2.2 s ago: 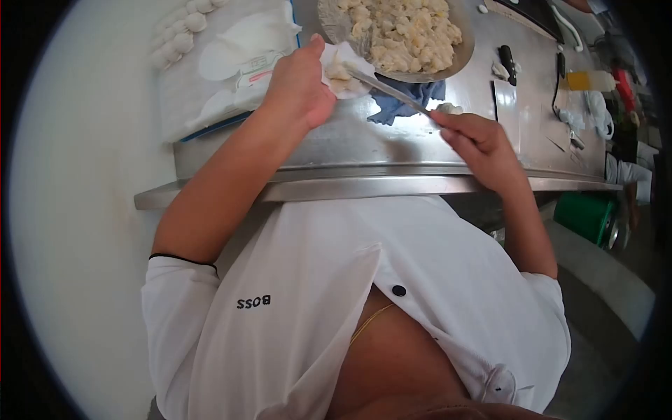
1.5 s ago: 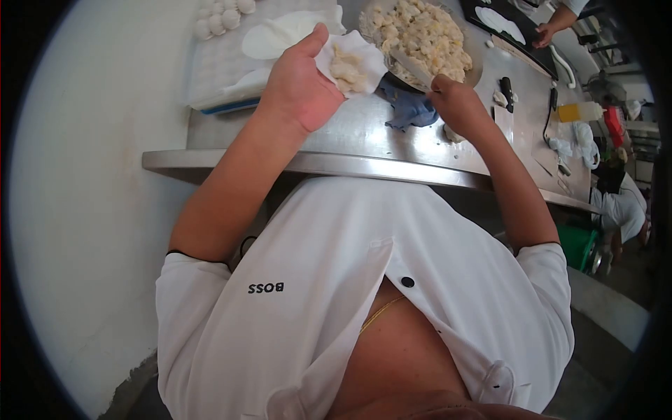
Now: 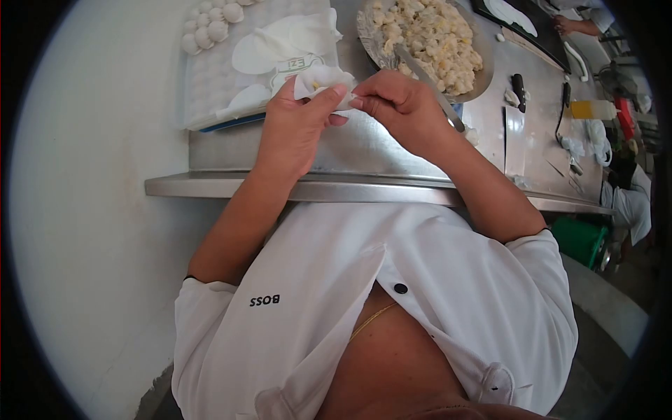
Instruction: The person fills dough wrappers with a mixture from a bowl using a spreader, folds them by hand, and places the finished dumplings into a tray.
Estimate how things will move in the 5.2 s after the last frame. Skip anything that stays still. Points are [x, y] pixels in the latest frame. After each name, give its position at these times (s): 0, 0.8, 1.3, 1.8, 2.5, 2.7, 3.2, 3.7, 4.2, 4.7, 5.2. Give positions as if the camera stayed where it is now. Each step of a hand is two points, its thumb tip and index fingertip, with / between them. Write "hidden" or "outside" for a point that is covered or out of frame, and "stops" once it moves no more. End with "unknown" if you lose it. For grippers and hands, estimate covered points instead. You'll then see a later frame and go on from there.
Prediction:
white dough wrapper / dumpling: [324, 86] [335, 98] [338, 105] [341, 106] [344, 101] [350, 105] [354, 106] [351, 101] [346, 105] [343, 94] [347, 99]
left hand: [339, 83]/[330, 67] [347, 93]/[343, 84] [348, 98]/[342, 90] [348, 98]/[345, 90] [345, 94]/[347, 90] [346, 96]/[344, 92] [347, 97]/[348, 94] [321, 82]/[338, 84] [326, 83]/[353, 92] [335, 88]/[340, 80] [332, 87]/[357, 89]
right hand: [357, 101]/[360, 92] [360, 102]/[359, 103] [361, 102]/[359, 102] [362, 105]/[359, 100] [364, 101]/[361, 95] [364, 104]/[361, 98] [365, 106]/[365, 99] [366, 96]/[362, 94] [365, 100]/[357, 104] [371, 72]/[368, 88] [362, 104]/[360, 102]

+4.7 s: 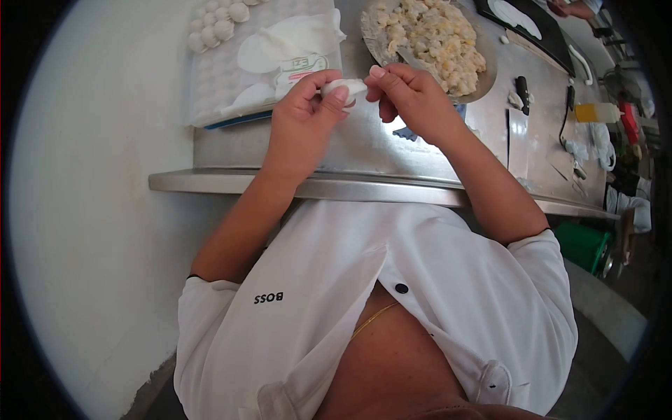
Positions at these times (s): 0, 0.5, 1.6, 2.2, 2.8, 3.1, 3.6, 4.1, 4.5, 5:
white dough wrapper / dumpling: [344, 91] [348, 96] [347, 105] [320, 96] [255, 6] stops
left hand: [337, 86]/[342, 78] [334, 84]/[358, 87] [337, 84]/[351, 93] [294, 83]/[317, 86] [205, 132]/[197, 119] [201, 134]/[195, 122] stops
right hand: [373, 70]/[370, 86] [363, 101]/[361, 100] [357, 92]/[358, 101] [326, 113]/[318, 83] [250, 4]/outside [246, 4]/[255, 1] [260, 7]/[270, 1] [312, 37]/[311, 22] [307, 23]/[306, 20] [306, 23]/[307, 21]

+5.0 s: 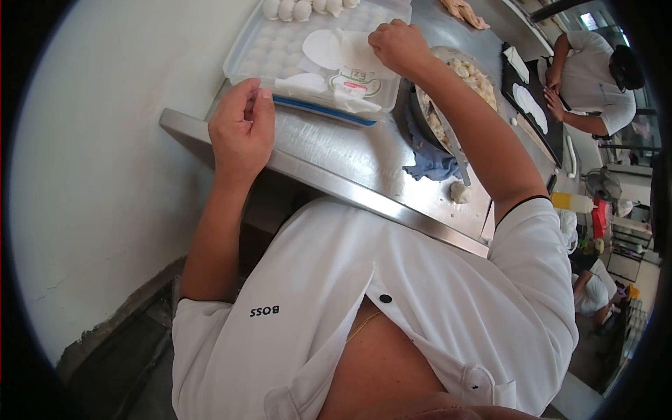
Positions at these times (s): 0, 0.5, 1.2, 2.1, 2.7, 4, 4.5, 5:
white dough wrapper / dumpling: [363, 50] [364, 51] [362, 50] [369, 51] [411, 66] [420, 159] [414, 156] [409, 157]
left hand: [264, 89]/[258, 78] [266, 89]/[261, 79] [270, 87]/[263, 77] [347, 56]/[350, 45] [349, 55]/[349, 45] [435, 114]/[447, 142] [419, 133]/[426, 132] [417, 133]/[421, 137]
right hand: [381, 44]/[381, 42] [383, 52]/[380, 49] [380, 46]/[380, 45] [383, 56]/[385, 55] [432, 71]/[431, 66] [464, 150]/[445, 160] [451, 143]/[445, 141] [437, 142]/[431, 142]

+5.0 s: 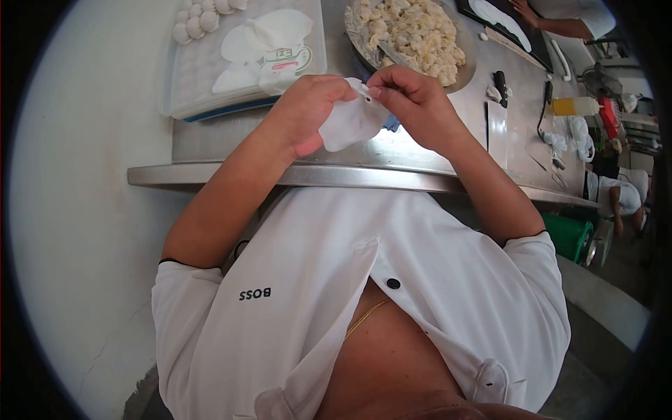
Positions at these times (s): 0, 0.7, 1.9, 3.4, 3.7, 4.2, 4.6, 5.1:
flat metal spreader: [392, 55] [392, 55] [416, 50] [420, 78] [413, 78] [427, 83] [425, 60] hidden
white dough wrapper / dumpling: [353, 117] [351, 117] [348, 88] [362, 75] [362, 70] [361, 57] [353, 45] [353, 40]
left hand: [351, 88]/[360, 91] [363, 84]/[368, 88] [357, 93]/[350, 92] [354, 41]/[358, 59] [352, 29]/[360, 42] [345, 21]/[357, 28] [337, 6]/[359, 16] [332, 1]/[357, 10]
right hand: [377, 88]/[373, 90] [371, 93]/[367, 85] [432, 61]/[425, 55] [432, 91]/[424, 88] [427, 97]/[417, 96] [449, 116]/[436, 101] [456, 102]/[445, 86] [375, 65]/[381, 50]

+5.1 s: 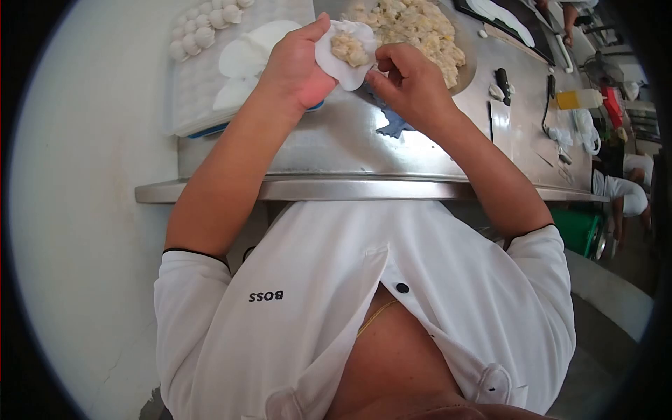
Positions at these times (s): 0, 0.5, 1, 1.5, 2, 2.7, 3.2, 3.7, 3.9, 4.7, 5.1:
white dough wrapper / dumpling: [348, 51] [355, 55] [360, 59] [364, 68] [365, 69] [366, 67] [369, 66] [371, 66] [374, 64] stops
left hand: [323, 12]/[349, 19] [352, 31]/[361, 32] [364, 45]/[368, 47] [371, 52]/[370, 56] [372, 55]/[372, 58] [371, 55]/[371, 61] [371, 57]/[371, 63] [371, 62]/[369, 61] [373, 65]/[369, 58] [371, 61]/[371, 64] [368, 45]/[382, 62]
right hand: [371, 76]/[377, 59] [382, 55]/[380, 51] [382, 57]/[379, 57] [383, 64]/[377, 59] [384, 65]/[377, 61] [383, 67]/[378, 62] [385, 65]/[382, 60] [386, 65]/[384, 61] [388, 66]/[387, 65] [386, 69]/[385, 67] [391, 60]/[382, 58]

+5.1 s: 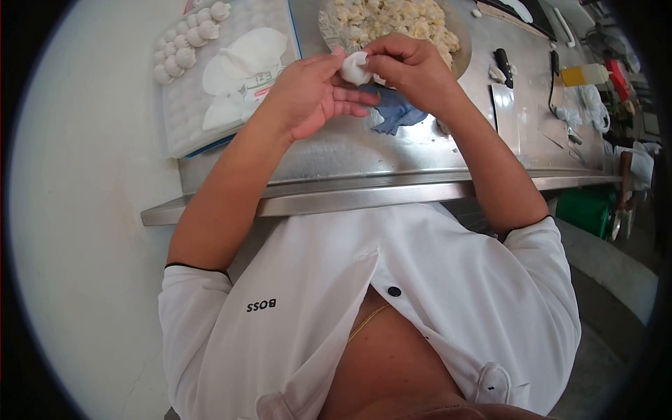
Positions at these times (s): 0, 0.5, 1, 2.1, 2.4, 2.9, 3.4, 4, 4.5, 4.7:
white dough wrapper / dumpling: [356, 68] [352, 72] [344, 63] [346, 62] [338, 58] [250, 35] [218, 23] stops
left hand: [342, 47]/[362, 62] [342, 52]/[363, 61] [335, 43]/[357, 52] [331, 44]/[348, 51] [327, 40]/[344, 46] [224, 22]/[251, 33] [164, 47]/[178, 50] [175, 57]/[181, 62] [190, 65]/[187, 71] [193, 62]/[188, 63]
right hand: [370, 59]/[361, 57] [368, 62]/[359, 63] [372, 42]/[365, 55] [367, 49]/[356, 55] [359, 53]/[357, 45] [259, 35]/[256, 19] [218, 23]/[224, 16] [228, 43]/[240, 34] [245, 125]/[255, 108] [239, 122]/[248, 109]

